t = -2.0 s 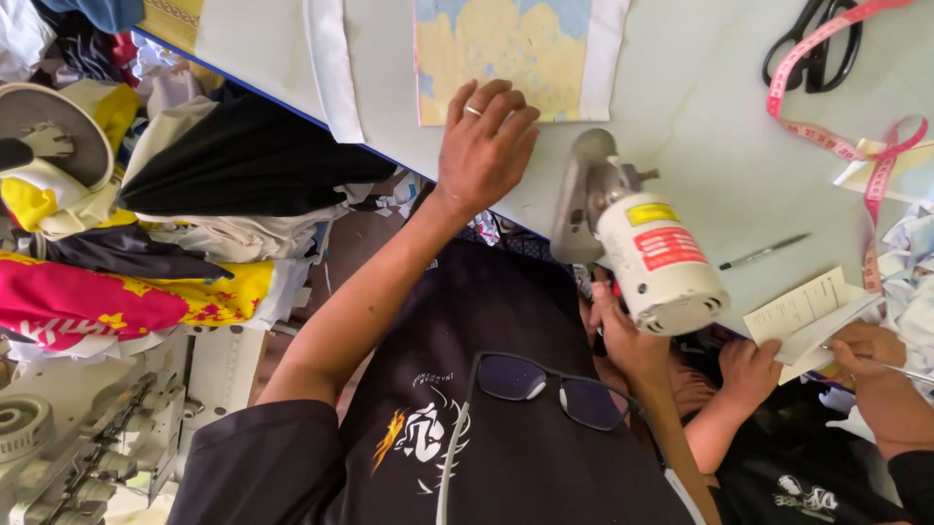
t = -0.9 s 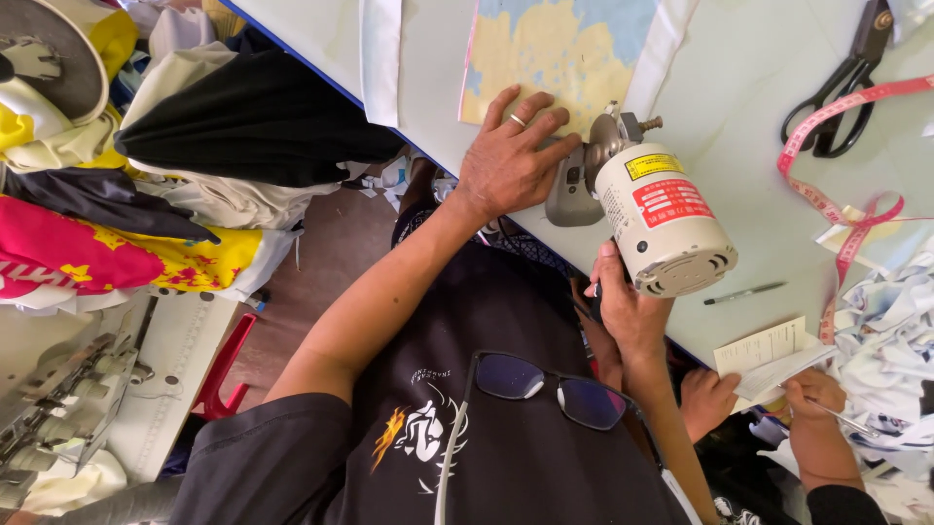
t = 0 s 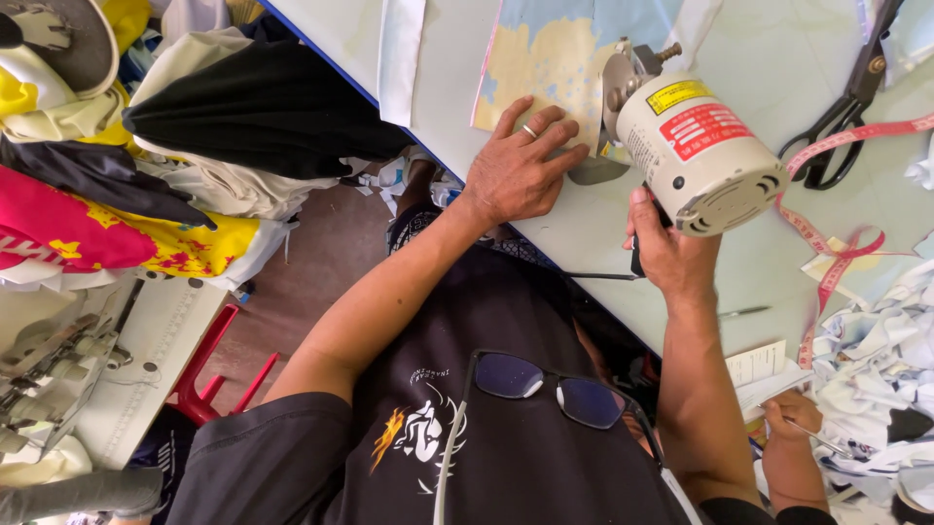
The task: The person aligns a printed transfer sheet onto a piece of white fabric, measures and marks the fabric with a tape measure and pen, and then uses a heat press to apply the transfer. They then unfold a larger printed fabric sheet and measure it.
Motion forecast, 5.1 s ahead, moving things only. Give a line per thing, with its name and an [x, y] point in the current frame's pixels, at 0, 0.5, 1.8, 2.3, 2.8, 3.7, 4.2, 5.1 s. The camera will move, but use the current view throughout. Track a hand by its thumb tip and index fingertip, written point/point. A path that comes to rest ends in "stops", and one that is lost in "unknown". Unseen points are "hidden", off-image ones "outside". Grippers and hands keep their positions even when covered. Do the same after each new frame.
electric rotary fabric cutter: [686, 143] [697, 82] outside [736, 212] [708, 226] [697, 157] [705, 123] [717, 71]
small yellow and pale blue fabric piece: [555, 67] [542, 70] [567, 59] [535, 88] [563, 69] [614, 33] [603, 33] [580, 29]
left hand: [561, 162]/[582, 147] [555, 164]/[581, 146] [567, 85]/[552, 30] [573, 36]/outside unknown
right hand: [639, 190]/[635, 216] [642, 145]/[642, 170] [715, 8]/[725, 9] [687, 254]/[694, 258] [667, 274]/[696, 237] [661, 210]/[666, 207] [666, 176]/[667, 178] [667, 140]/[671, 152]

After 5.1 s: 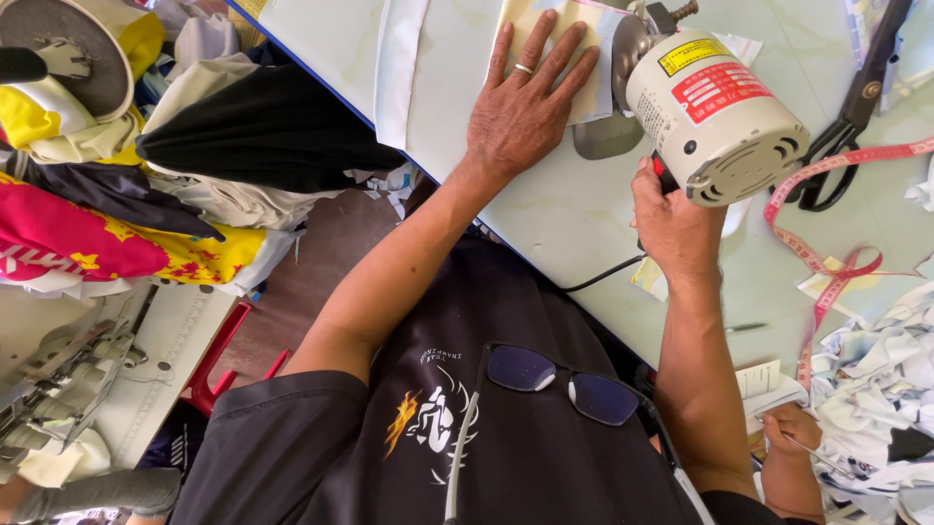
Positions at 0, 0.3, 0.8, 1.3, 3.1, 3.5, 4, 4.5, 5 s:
electric rotary fabric cutter: [698, 105] [700, 101] [700, 102] [719, 70] outside outside outside stops
small yellow and pale blue fabric piece: [566, 61] [566, 62] [567, 61] [560, 59] [550, 62] [550, 62] [550, 62] [679, 147] [771, 83]
black tailor's scissors: [854, 117] [854, 117] [854, 117] [854, 117] [854, 117] [854, 117] [822, 220] [850, 271] [850, 271]
left hand: [560, 81]/[594, 49] [561, 81]/[594, 50] [559, 83]/[594, 51] [560, 81]/[593, 47] outside outside [542, 120]/[558, 85] unknown
right hand: [650, 169]/[653, 182] [649, 168]/[651, 180] [642, 166]/[639, 183] [639, 122]/[630, 143] [598, 314]/[599, 306] [766, 108]/[816, 71] [797, 259]/[829, 241] [662, 176]/[693, 158] [757, 153]/[787, 128]

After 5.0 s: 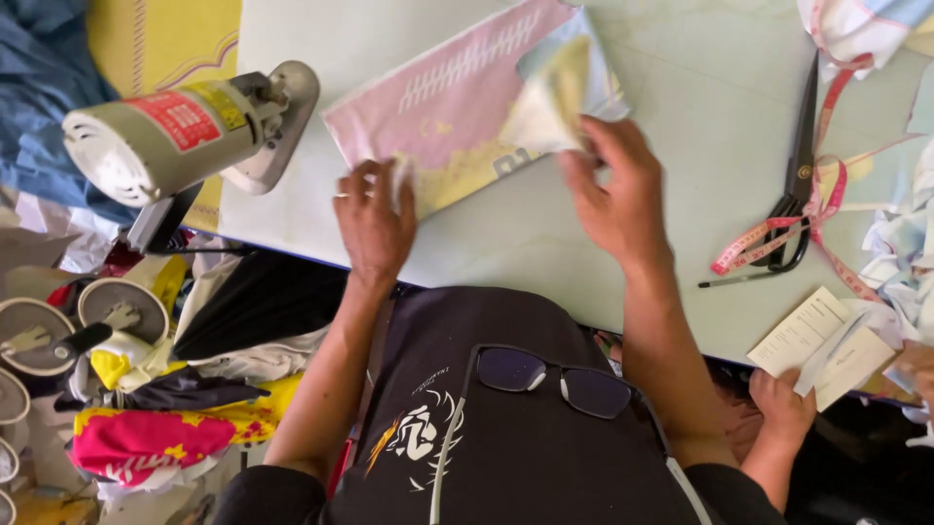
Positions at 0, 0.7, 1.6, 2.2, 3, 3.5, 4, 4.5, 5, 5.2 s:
electric rotary fabric cutter: [187, 134] [187, 134] [187, 134] [187, 134] [138, 50] [92, 29] stops
small yellow and pale blue fabric piece: [552, 99] [482, 127] hidden hidden hidden hidden hidden hidden hidden hidden
folded pastel pink and blue fabric: [445, 109] [532, 132] [462, 133] outside outside outside outside hidden hidden hidden
Claveria Striker printed jersey panel: hidden hidden hidden hidden hidden hidden hidden [462, 152] [484, 171] [503, 235]
left hand: [408, 180]/[396, 161] [484, 160]/[481, 112] [462, 152]/[436, 131] outside [112, 45]/outside outside outside [458, 257]/[458, 228] [384, 172]/[373, 157] [466, 237]/[467, 206]
right hand: [572, 151]/[581, 124] [601, 171]/[608, 162] [465, 207]/[465, 185] [583, 154]/[624, 130] [576, 157]/[615, 131] [579, 148]/[618, 124] [582, 154]/[622, 128] [595, 158]/[619, 139] [452, 238]/[459, 222] [461, 223]/[476, 191]

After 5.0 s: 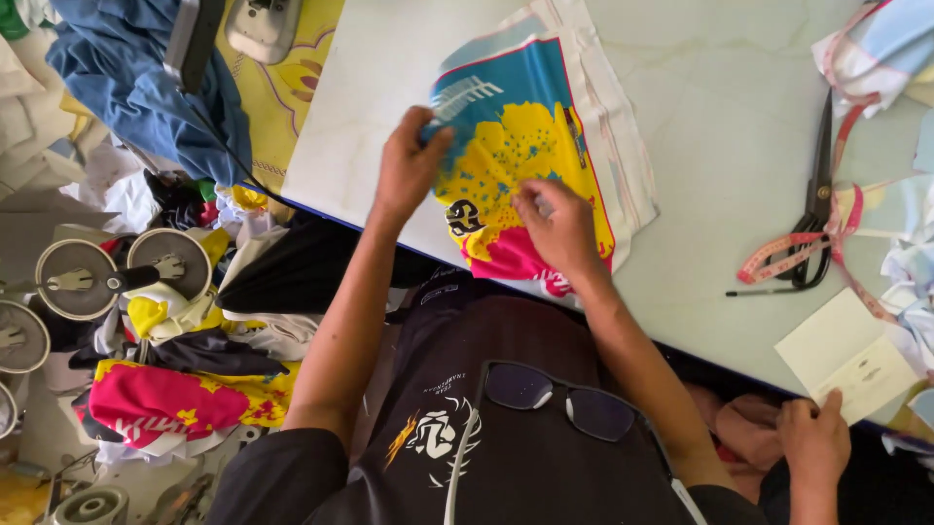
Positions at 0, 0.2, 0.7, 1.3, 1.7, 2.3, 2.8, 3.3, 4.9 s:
Claveria Striker printed jersey panel: [533, 160] [553, 205] [625, 147] [599, 127] [590, 124] [530, 157] [569, 159] [581, 137] [511, 81]
left hand: [451, 139]/[443, 126] [539, 170]/[542, 145] [496, 157]/[518, 129] [420, 172]/[409, 144] [472, 140]/[471, 115] [422, 181]/[414, 153] [435, 147]/[414, 131] [524, 205]/[529, 190] unknown
right hand: [510, 198]/[517, 185] [533, 162]/[547, 138] [845, 115]/[864, 94] [689, 281]/[692, 270] [660, 239]/[664, 233] [593, 221]/[616, 196] [624, 158]/[626, 152] [564, 159]/[564, 157] [862, 197]/[870, 177]

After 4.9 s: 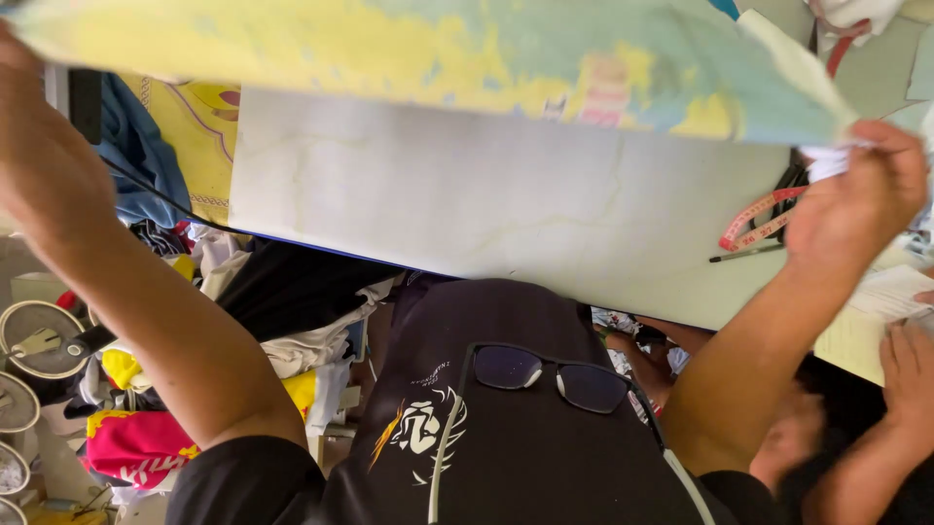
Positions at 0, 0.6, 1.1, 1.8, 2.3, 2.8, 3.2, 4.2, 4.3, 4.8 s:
Claveria Striker printed jersey panel: [452, 61] [471, 117] [449, 132] [457, 126] [455, 115] [448, 119] [457, 120] [456, 93] [456, 72] [444, 108]
right hand: [849, 156]/[858, 133] [729, 198]/[725, 198] [720, 216]/[716, 209] [714, 131]/[708, 124] [708, 83]/[698, 83] [699, 79]/[697, 79] [708, 69]/[707, 75] [650, 113]/[672, 87] [651, 104]/[672, 78] [652, 97]/[675, 70]

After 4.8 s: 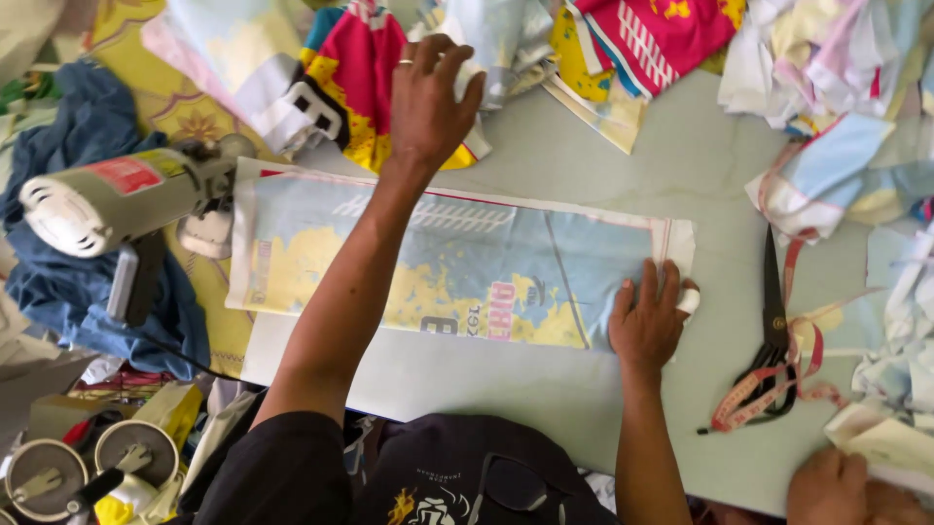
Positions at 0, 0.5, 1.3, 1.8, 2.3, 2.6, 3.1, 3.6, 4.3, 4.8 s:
pink tape measure: [785, 372] [785, 372] [785, 372] [785, 372] [702, 396] [685, 378] [660, 384] [673, 382] [677, 378] [662, 420]
black pen: [724, 426] [724, 426] hidden hidden [609, 459] [694, 495] [665, 410] [662, 403] [668, 406] [734, 383]
left hand: [482, 81]/[472, 58] [413, 315]/[379, 272] [420, 317]/[379, 274] [405, 326]/[373, 290] [576, 395]/[569, 382] [621, 353]/[621, 341] [640, 319]/[640, 299] [648, 328]/[645, 301] stops
right hand: [630, 283]/[649, 263] [650, 294]/[665, 274] [806, 432]/[812, 426] [782, 243]/[793, 234] [594, 449]/[591, 446] [666, 475]/[666, 471] [643, 402]/[647, 399] [643, 403]/[650, 408] [647, 401]/[652, 411] [717, 385]/[725, 360]

